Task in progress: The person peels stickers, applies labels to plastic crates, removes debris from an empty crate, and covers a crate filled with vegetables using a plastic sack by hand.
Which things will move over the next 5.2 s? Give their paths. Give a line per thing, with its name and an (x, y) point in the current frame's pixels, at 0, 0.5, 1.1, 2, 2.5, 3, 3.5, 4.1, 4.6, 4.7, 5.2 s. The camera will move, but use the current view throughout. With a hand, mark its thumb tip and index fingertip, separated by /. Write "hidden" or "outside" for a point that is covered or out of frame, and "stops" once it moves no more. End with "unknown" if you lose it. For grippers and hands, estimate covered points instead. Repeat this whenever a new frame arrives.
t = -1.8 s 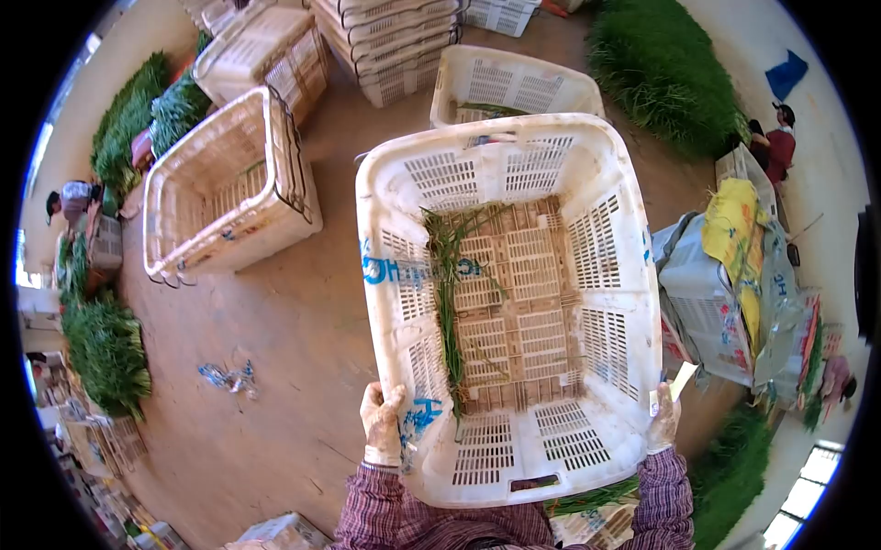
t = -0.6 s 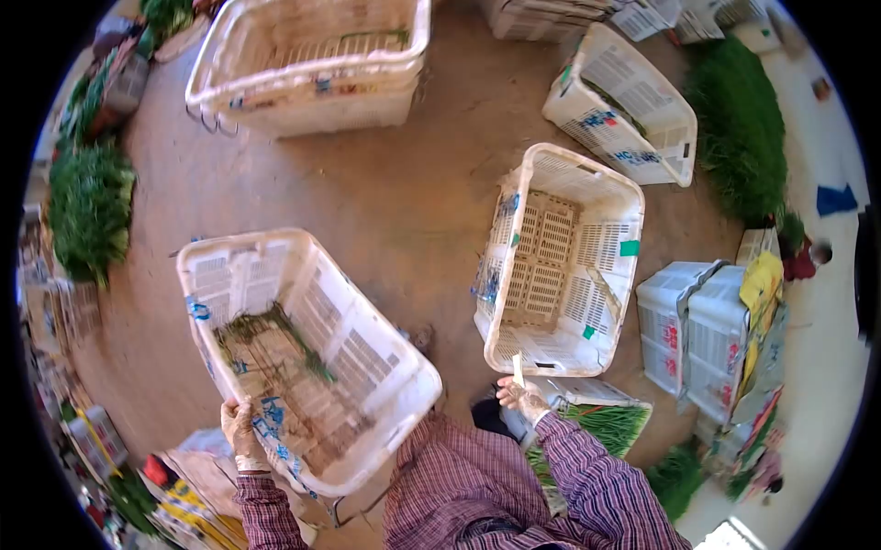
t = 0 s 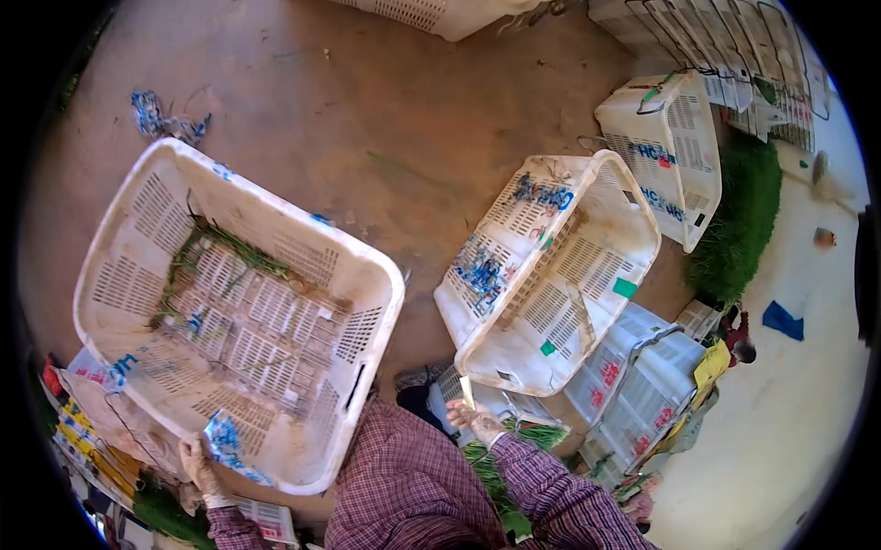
white crate with green leaf scraps: (241, 316) (216, 317) (246, 331) stops
white crate with green tape patches: (548, 275) (548, 275) (548, 275) (541, 260) (555, 276) (570, 266) (571, 268) (562, 268) (565, 273) (564, 269) (561, 279)
small yellow paper label: (467, 392) (475, 367) (554, 397) (501, 358) (516, 291) (662, 324) (640, 324) (653, 318) (660, 313) (660, 313) (656, 320)
strip of blue printed tape: (542, 194) (542, 194) (514, 198) (474, 204) (514, 229) (594, 254) (503, 322) (533, 246) (537, 387) (536, 392) (354, 338)
left hand: (193, 438)/(196, 439) (194, 432)/(195, 431) (490, 324)/(472, 287) (489, 208)/(490, 204) (533, 242)/(537, 243) (611, 296)/(619, 292) (527, 288)/(524, 286) (601, 257)/(601, 240) (599, 390)/(588, 366) (604, 388)/(591, 371) (333, 305)/(338, 315)
right hand: (458, 402)/(448, 407) (466, 376)/(456, 382) (549, 409)/(534, 401) (495, 364)/(483, 357) (526, 290)/(530, 279) (659, 313)/(657, 307) (640, 319)/(653, 304) (650, 312)/(654, 300) (652, 309)/(651, 297) (651, 309)/(652, 295) (650, 315)/(651, 306)

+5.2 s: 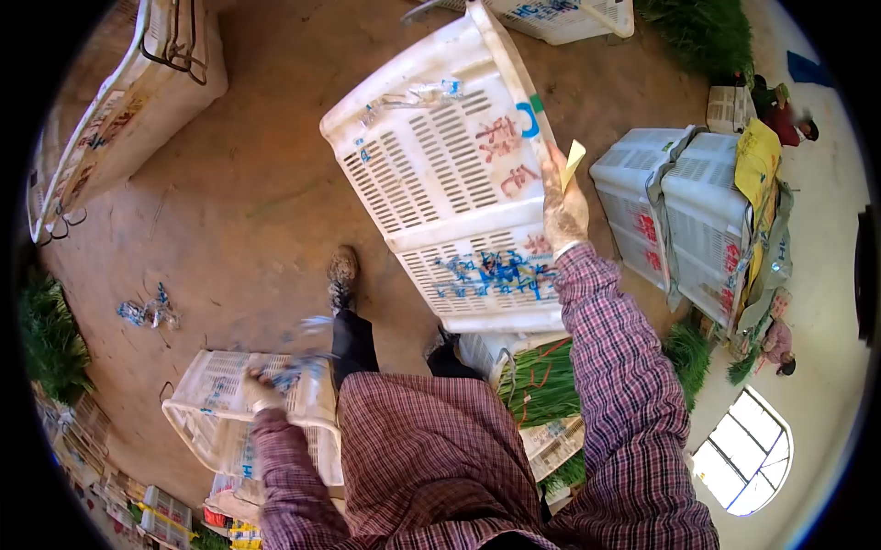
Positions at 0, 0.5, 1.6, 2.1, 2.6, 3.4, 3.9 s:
white crate with green tape patches: (454, 186) (421, 189) (357, 192) (349, 194) (339, 201) (402, 177) (402, 177)
small yellow paper label: (571, 164) (437, 213) (484, 321) (466, 265) (508, 296) (589, 399) (607, 386)
strip of blue printed tape: (292, 368) (310, 267) hidden hidden hidden (414, 216) (448, 329)
crumpled piece of blue printed tape: hidden hidden (488, 278) (467, 289) (494, 329) (556, 416) hidden
left hand: (246, 362)/(252, 367) (345, 311)/(341, 308) (465, 275)/(448, 268) (451, 275)/(437, 265) (402, 248)/(389, 221) (513, 285)/(499, 269) (546, 426)/(540, 398)
right hand: (546, 165)/(552, 148) (444, 227)/(434, 213) (487, 337)/(469, 321) (468, 278)/(466, 269) (500, 320)/(485, 311) (576, 407)/(560, 397) (599, 403)/(572, 389)

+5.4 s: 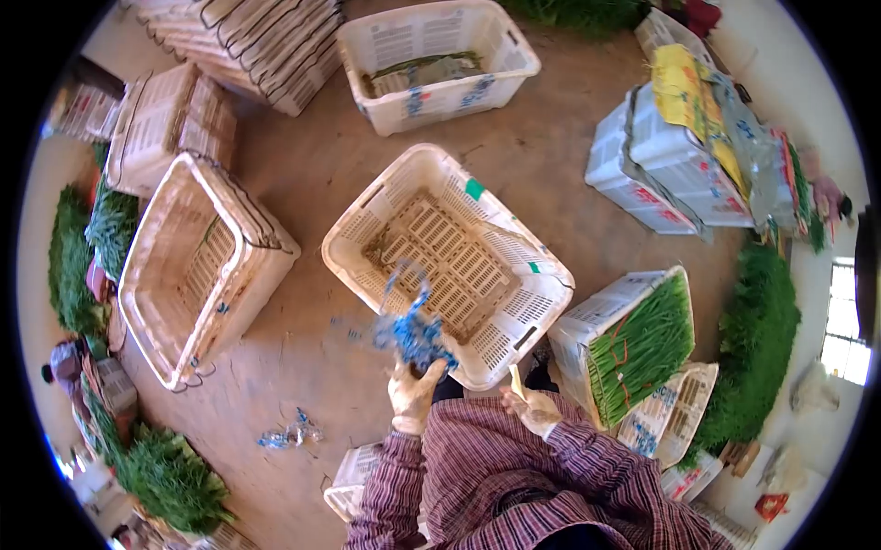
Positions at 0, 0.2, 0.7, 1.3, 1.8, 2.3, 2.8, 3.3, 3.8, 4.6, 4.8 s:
white crate with green leaf scraps: (352, 481) (352, 481) (352, 481) (403, 474) (402, 473) (399, 493) (384, 482) (502, 293) (490, 262) (444, 272) (452, 269)
small yellow paper label: (516, 381) (532, 392) (563, 359) (541, 372) (534, 364) (544, 379) (605, 386) (639, 366) (719, 324) (615, 262) (634, 262)
strip of blue printed tape: (412, 330) (448, 313) (477, 271) (477, 271) (477, 271) (477, 271) (477, 271) hidden hidden hidden hidden
left hand: (442, 361)/(425, 344) (471, 339)/(452, 327) (456, 477)/(460, 477) (425, 466)/(422, 469) (421, 462)/(420, 465) (427, 527)/(422, 524) outside (556, 387)/(533, 374) (558, 340)/(514, 331) (421, 403)/(409, 402) (446, 386)/(431, 386)
right hand: (510, 395)/(502, 392) (533, 403)/(525, 401) (561, 373)/(557, 371) (537, 384)/(538, 378) (533, 377)/(532, 373) (548, 391)/(544, 385) (612, 402)/(608, 399) (638, 383)/(629, 376) (710, 333)/(693, 320) (606, 272)/(606, 265) (621, 275)/(611, 272)

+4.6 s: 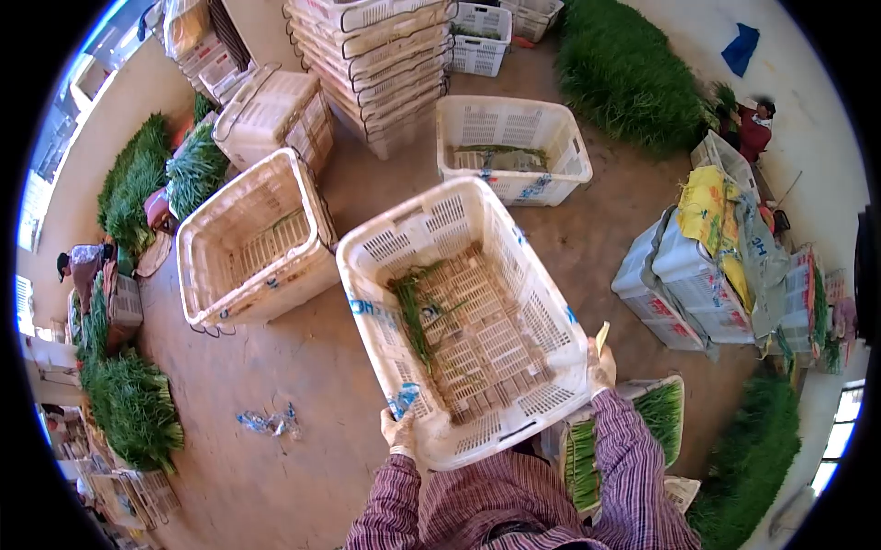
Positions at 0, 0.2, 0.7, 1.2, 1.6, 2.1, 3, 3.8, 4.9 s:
white crate with green leaf scraps: (465, 323) (476, 324) (482, 357) (437, 414) (401, 447) (347, 475) stops
small yellow paper label: (602, 337) (620, 342) (612, 424) (551, 441) (492, 419) (476, 475) (466, 490) (489, 483) outside
left hand: (412, 409)/(402, 407) (437, 405)/(425, 403) (458, 438)/(444, 437) (433, 496)/(420, 496) (422, 519)/(414, 517) (427, 536)/(418, 528) (481, 490)/(485, 488) (510, 470)/(513, 472) outside
right hand: (591, 342)/(595, 340) (605, 349)/(600, 349) (608, 432)/(605, 429) (548, 444)/(547, 434) (481, 432)/(480, 444) (476, 490)/(477, 494) (571, 460)/(577, 448) (585, 451)/(590, 448) (563, 434)/(565, 443)

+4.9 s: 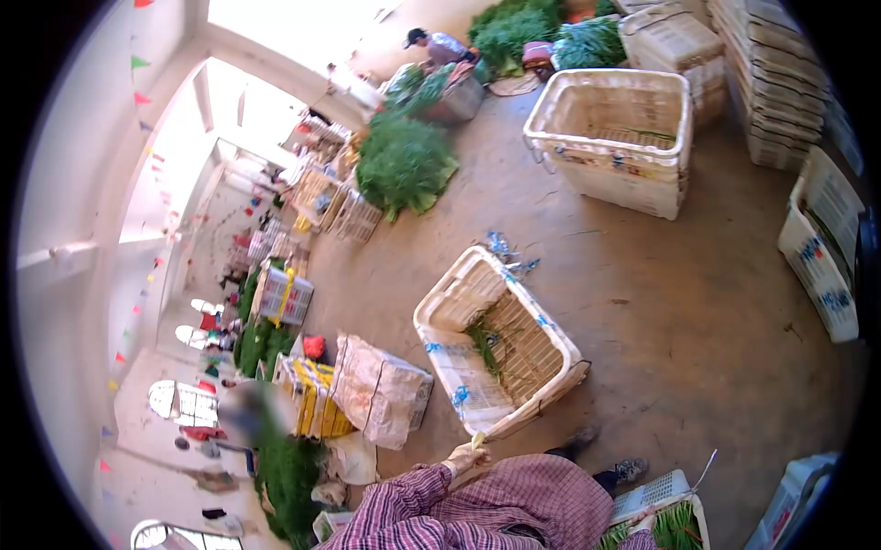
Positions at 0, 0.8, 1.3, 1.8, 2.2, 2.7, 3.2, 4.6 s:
white crate with green leaf scraps: (498, 344) (498, 344) (498, 344) (526, 333) (517, 330) (511, 327) (503, 319) (532, 254)
small yellow paper label: (476, 441) (455, 454) (367, 447) (364, 439) (359, 407) (353, 401) (355, 384) (367, 325)
left hand: (484, 448)/(488, 450) (462, 461)/(470, 462) (373, 448)/(379, 448) (369, 438)/(375, 439) (362, 407)/(368, 406) (356, 398)/(362, 399) (357, 383)/(363, 383) (378, 325)/(382, 326)
right hand: (653, 508)/(643, 515) (633, 475)/(631, 478) (461, 445)/(470, 448) (479, 418)/(486, 424) (458, 372)/(458, 380) (424, 365)/(429, 369) (397, 354)/(405, 357) (420, 314)/(431, 321)

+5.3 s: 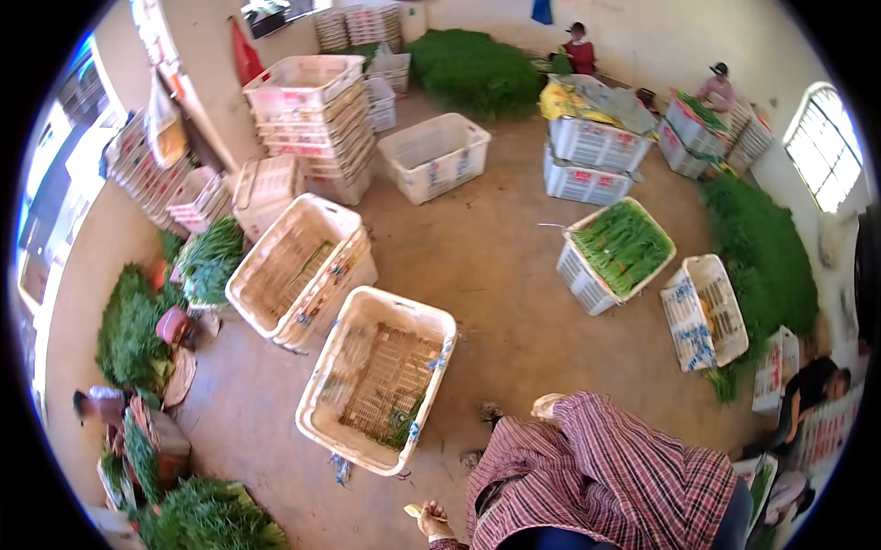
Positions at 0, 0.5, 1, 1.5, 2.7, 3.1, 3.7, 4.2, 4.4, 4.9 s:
small yellow paper label: (414, 511) (447, 511) (484, 428) (482, 364) hidden (497, 133) (542, 78) (554, 87) (564, 91) (580, 103)
grey woven plastic sack: (613, 104) (613, 104) (613, 104) (613, 104) (613, 104) (608, 102) (605, 99) (608, 100) (611, 108) (601, 124)
left hand: (424, 506)/(426, 503) (463, 493)/(465, 492) (494, 424)/(497, 424) (495, 362)/(496, 365) (487, 202)/(490, 205) (500, 132)/(503, 137) (543, 76)/(552, 82) (556, 87)/(558, 92) (565, 91)/(567, 97) (576, 102)/(583, 110)
right hand: (527, 418)/(532, 416) (543, 397)/(545, 401) (597, 320)/(596, 327) (606, 308)/(607, 316) (588, 173)/(587, 177) (600, 108)/(604, 101) (611, 94)/(612, 95) (620, 94)/(621, 97) (627, 103)/(628, 106) (625, 133)/(626, 135)

